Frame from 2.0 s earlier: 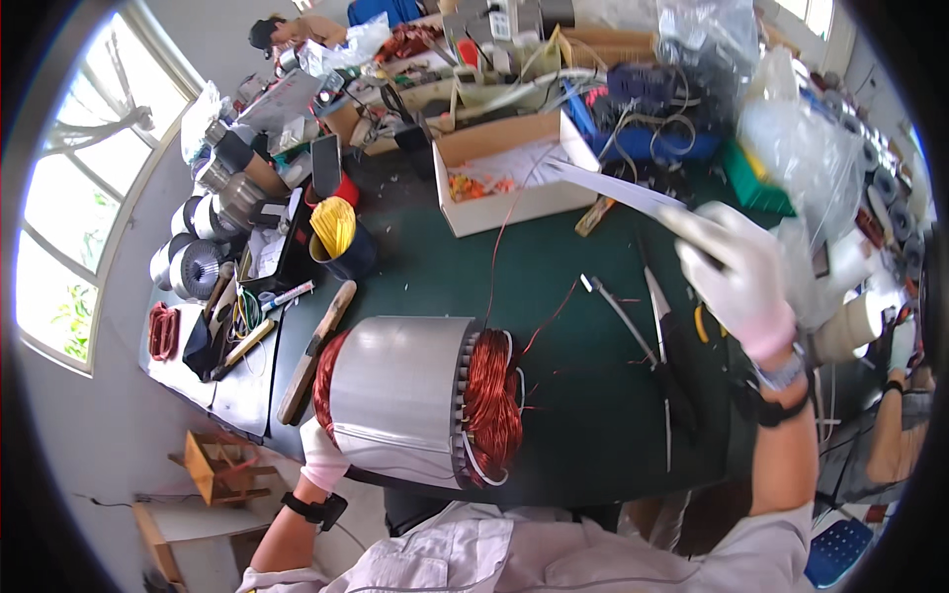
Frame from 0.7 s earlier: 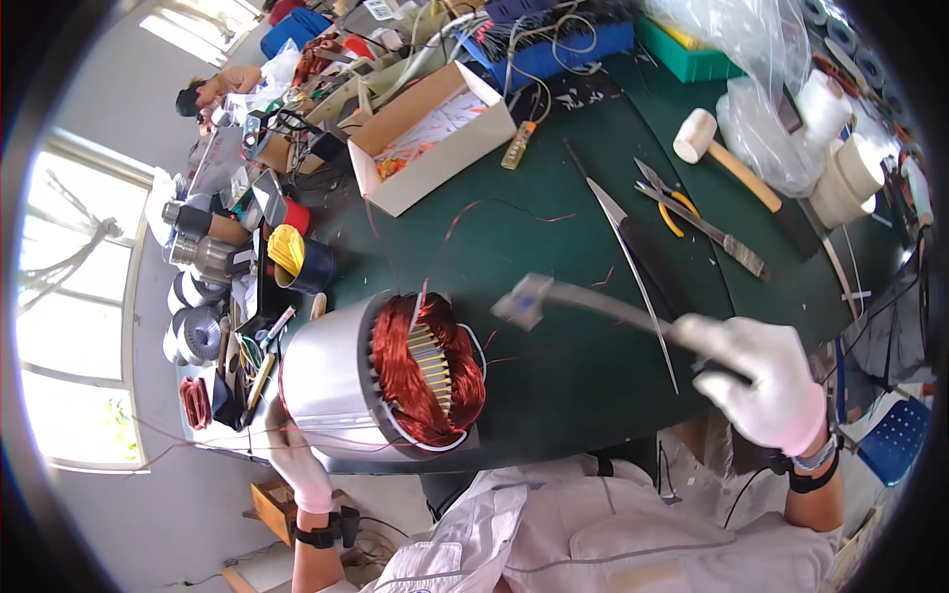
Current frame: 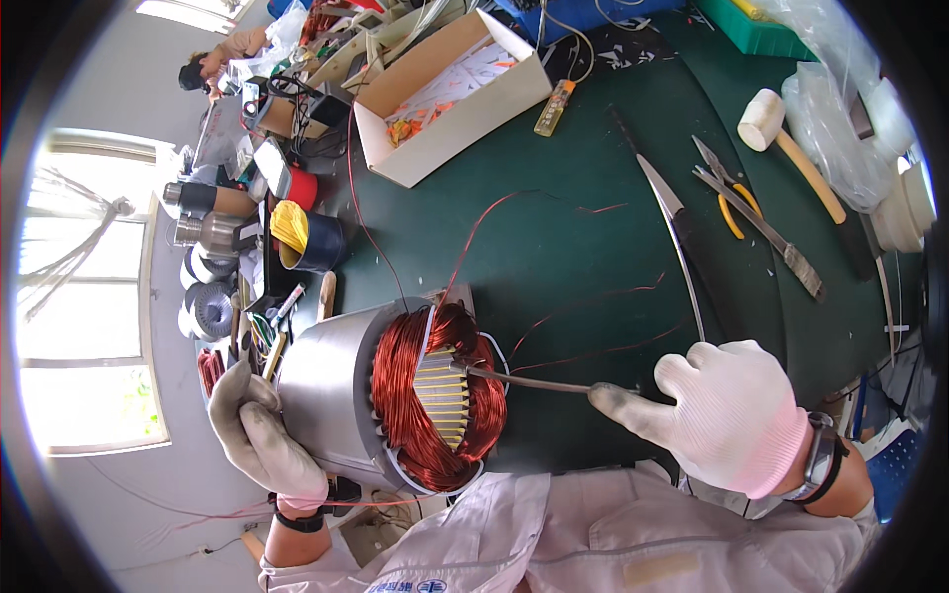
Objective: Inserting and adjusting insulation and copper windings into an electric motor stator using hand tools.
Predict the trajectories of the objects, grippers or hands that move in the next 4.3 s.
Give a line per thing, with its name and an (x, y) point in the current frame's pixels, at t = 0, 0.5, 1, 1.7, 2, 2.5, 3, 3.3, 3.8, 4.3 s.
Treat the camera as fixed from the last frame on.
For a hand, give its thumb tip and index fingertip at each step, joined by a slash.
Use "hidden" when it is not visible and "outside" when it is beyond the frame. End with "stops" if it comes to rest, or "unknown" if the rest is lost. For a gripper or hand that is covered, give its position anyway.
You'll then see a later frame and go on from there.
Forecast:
black-handled pressing rod with metal head: (571, 388) (585, 420) (481, 400) (528, 387) (544, 384) (575, 407) (600, 433) (595, 424) (589, 427) (584, 421)
left hand: (241, 402)/(237, 359) (243, 439)/(227, 382) (242, 421)/(228, 361) (252, 393)/(244, 341) (254, 398)/(244, 348) (247, 417)/(239, 360) stops
right hand: (659, 417)/(605, 391) (661, 421)/(614, 400) (504, 414)/(504, 396) (601, 400)/(549, 380) (627, 379)/(571, 368) (658, 409)/(609, 401) (667, 419)/(632, 412) (655, 418)/(623, 404) (639, 424)/(618, 407) (640, 425)/(608, 407)

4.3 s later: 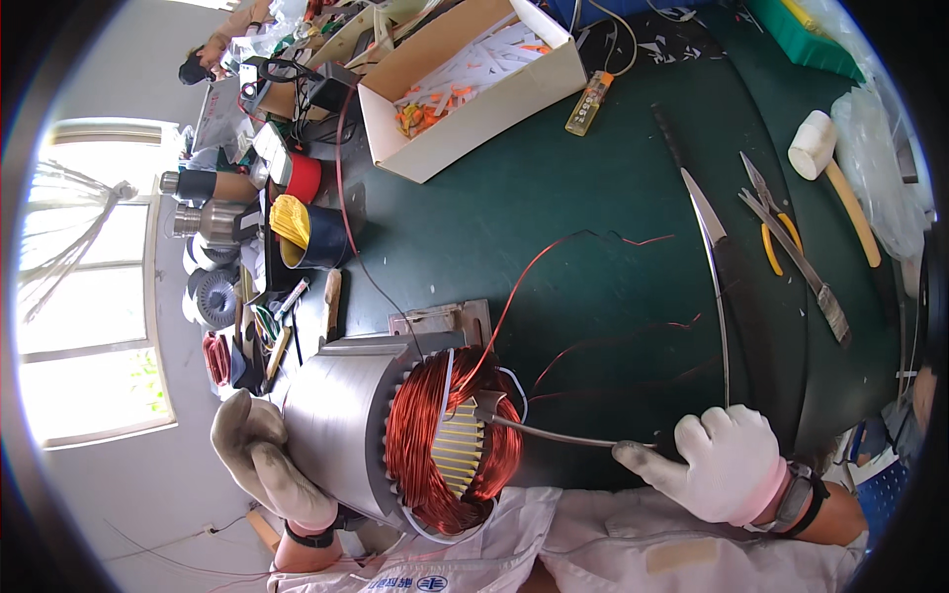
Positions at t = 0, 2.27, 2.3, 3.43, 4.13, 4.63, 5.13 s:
motor stator with copper windings: (397, 436) (397, 417) stops
black-handled pressing rod with metal head: (596, 442) (545, 471) (545, 481) stops
yellow insulation strip: hidden hidden hidden hidden hidden (384, 558) (363, 497)
left hand: (252, 449)/(237, 388) (399, 421)/(382, 396) (390, 419)/(375, 396) (322, 184)/(314, 173) (265, 222)/(255, 207) (333, 562)/(320, 577) (346, 482)/(346, 476)
right hand: (653, 458)/(624, 441) (621, 395)/(610, 373) (632, 410)/(619, 393) (649, 399)/(662, 399) (640, 433)/(652, 422) (447, 549)/(444, 532) (506, 585)/(489, 565)

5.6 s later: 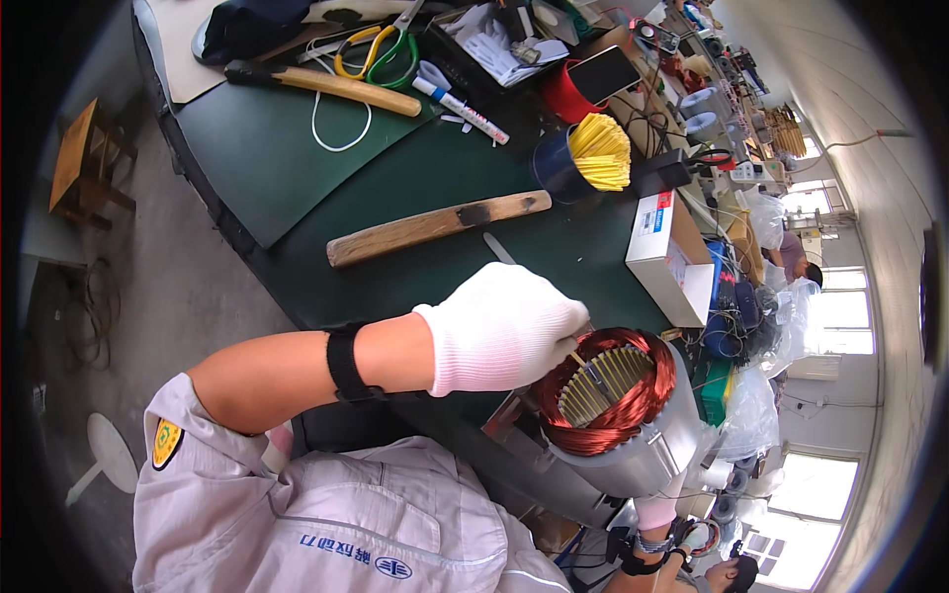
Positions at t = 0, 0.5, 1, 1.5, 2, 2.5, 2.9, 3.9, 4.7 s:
black-handled pressing rod with metal head: hidden hidden hidden (623, 430) (620, 431) (623, 433) (655, 442) hidden hidden
thin grey flat tool: (498, 249) (498, 249) hidden hidden hidden hidden (529, 283) (558, 334) (570, 335)
left hand: (561, 338)/(557, 327) (562, 337)/(561, 327) (547, 327)/(537, 316) (528, 295)/(515, 284) (517, 284)/(506, 274) (523, 297)/(507, 284) (508, 281)/(520, 260) (523, 334)/(515, 316) (531, 328)/(528, 316)
right hand: (626, 471)/(643, 445) (630, 469)/(645, 442) (612, 432)/(618, 434) (615, 429)/(620, 432) (619, 436)/(622, 440) (627, 447)/(629, 451) (654, 469)/(664, 462) (712, 428)/(716, 400) (724, 434)/(728, 408)

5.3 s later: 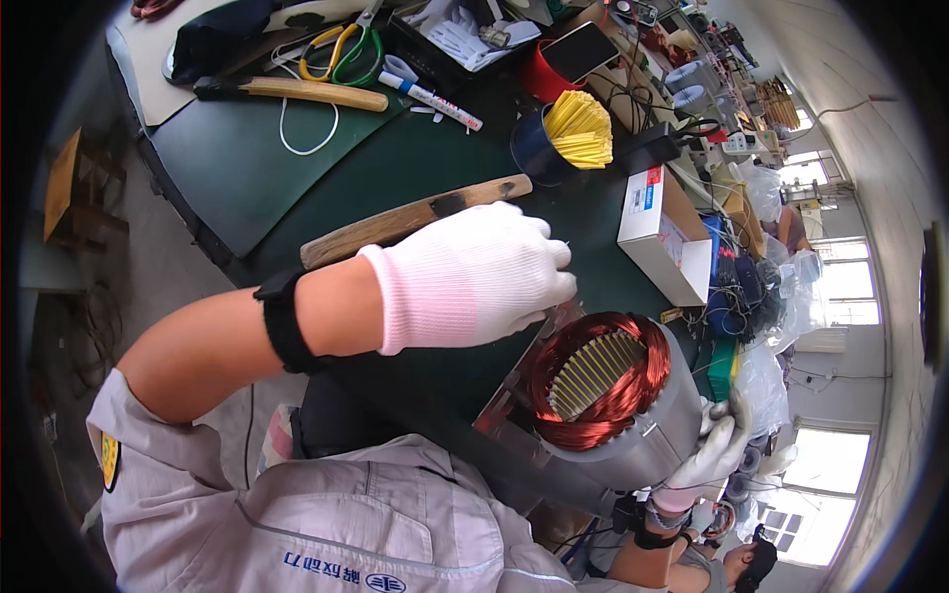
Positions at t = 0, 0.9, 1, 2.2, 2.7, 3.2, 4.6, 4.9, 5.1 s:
motor stator with copper windings: (615, 400) (607, 396) (589, 377) (649, 418) stops
metal stator cradle: (512, 400) (512, 400) (512, 400) (502, 433) (561, 444) stops
white mallet with wooden handle: (689, 426) (689, 426) (689, 426) (676, 408) (713, 437) (712, 458) (682, 443) (522, 407) (537, 469)
flat wooden stick: (415, 216) (415, 216) (415, 216) (415, 216) (415, 216) (454, 351) (472, 330) (476, 328) (467, 274)
left hand: (529, 322)/(532, 299) (505, 257)/(501, 233) (488, 247)/(487, 217) (442, 415)/(444, 393) (439, 341)/(431, 301) (343, 378)/(362, 338) (392, 347)/(360, 306) (401, 346)/(371, 306) (397, 370)/(377, 346)
right hand: (724, 421)/(726, 393) (633, 441)/(618, 439) (623, 433)/(608, 431) (660, 446)/(671, 447) (683, 466)/(682, 465) (655, 499)/(648, 500) (595, 510)/(601, 507) (515, 464)/(530, 464) (512, 493)/(526, 491)

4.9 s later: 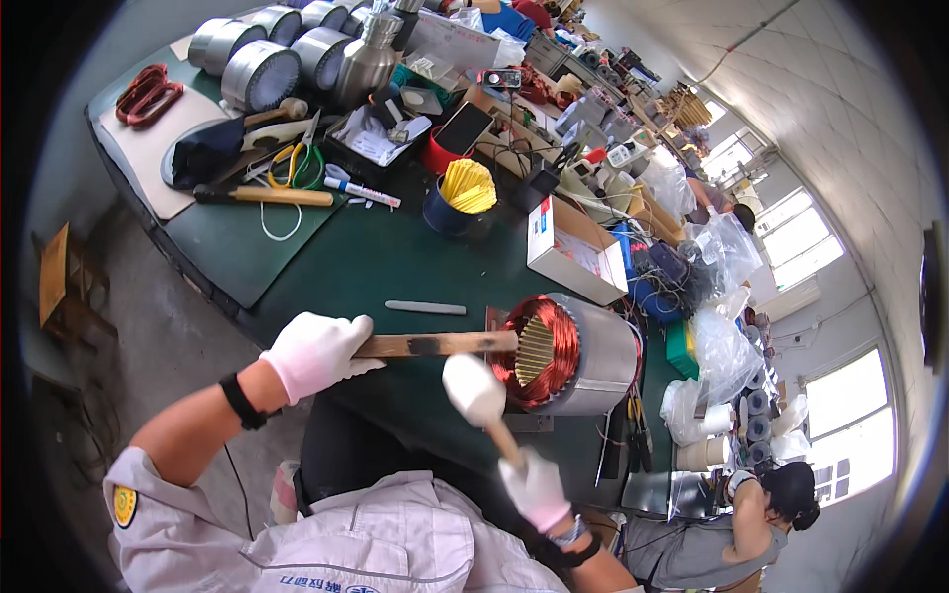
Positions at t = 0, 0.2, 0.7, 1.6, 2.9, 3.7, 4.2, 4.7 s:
motor stator with copper windings: (568, 354) (568, 354) (561, 353) (561, 330) (547, 324) stops
metal stator cradle: (522, 418) (522, 418) (523, 416) (499, 377) stops
white mallet with wooden handle: (492, 420) (526, 468) (639, 448) (669, 467) (637, 429) (779, 485) (659, 441) (599, 402)
flat wooden stick: (427, 344) (407, 297) (502, 428) (578, 437) (560, 436) (546, 416) (556, 405) (554, 409)
left hand: (375, 367)/(349, 340) (372, 373)/(356, 360) (526, 444)/(533, 423) (552, 426)/(566, 390) (570, 498)/(574, 489) (570, 469)/(567, 467) stops
right hand: (497, 464)/(513, 465) (502, 490)/(517, 489) (553, 505)/(545, 485) (597, 509)/(596, 497) (652, 477)/(660, 470) (673, 463)/(672, 458) (650, 461)/(656, 461) (616, 455)/(629, 452)

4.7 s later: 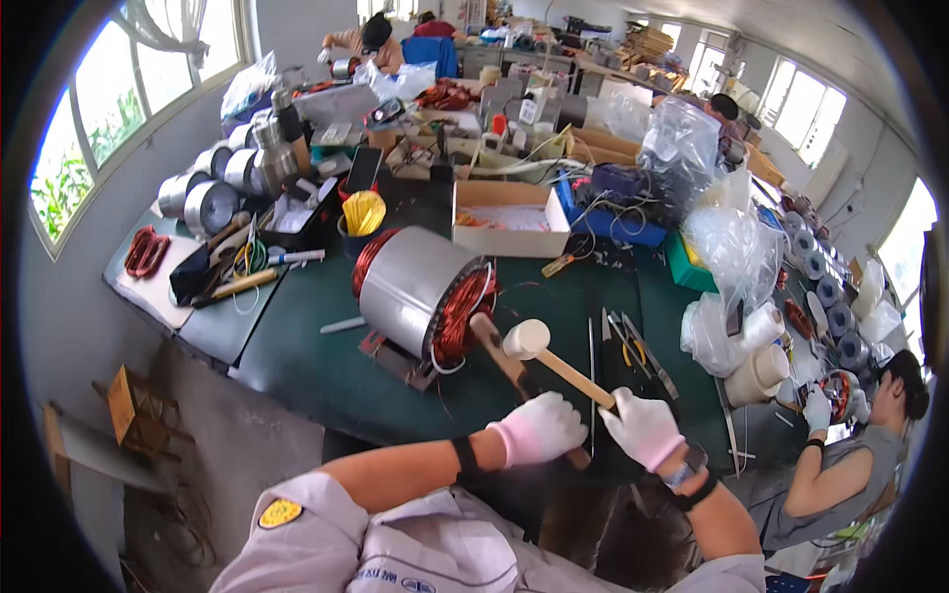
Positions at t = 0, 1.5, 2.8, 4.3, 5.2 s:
white mallet with wooden handle: (555, 360) (514, 377) (600, 358) stops
flat wooden stick: (525, 384) (409, 451) (316, 298) (316, 298) hidden
left hand: (564, 445)/(560, 443) (408, 455)/(400, 446) (329, 386)/(323, 364) (283, 372)/(282, 367) (478, 278)/(477, 259)
right hand: (604, 417)/(622, 409) (562, 441)/(576, 438) (568, 429)/(578, 431) (483, 363)/(476, 353) (479, 437)/(483, 443)

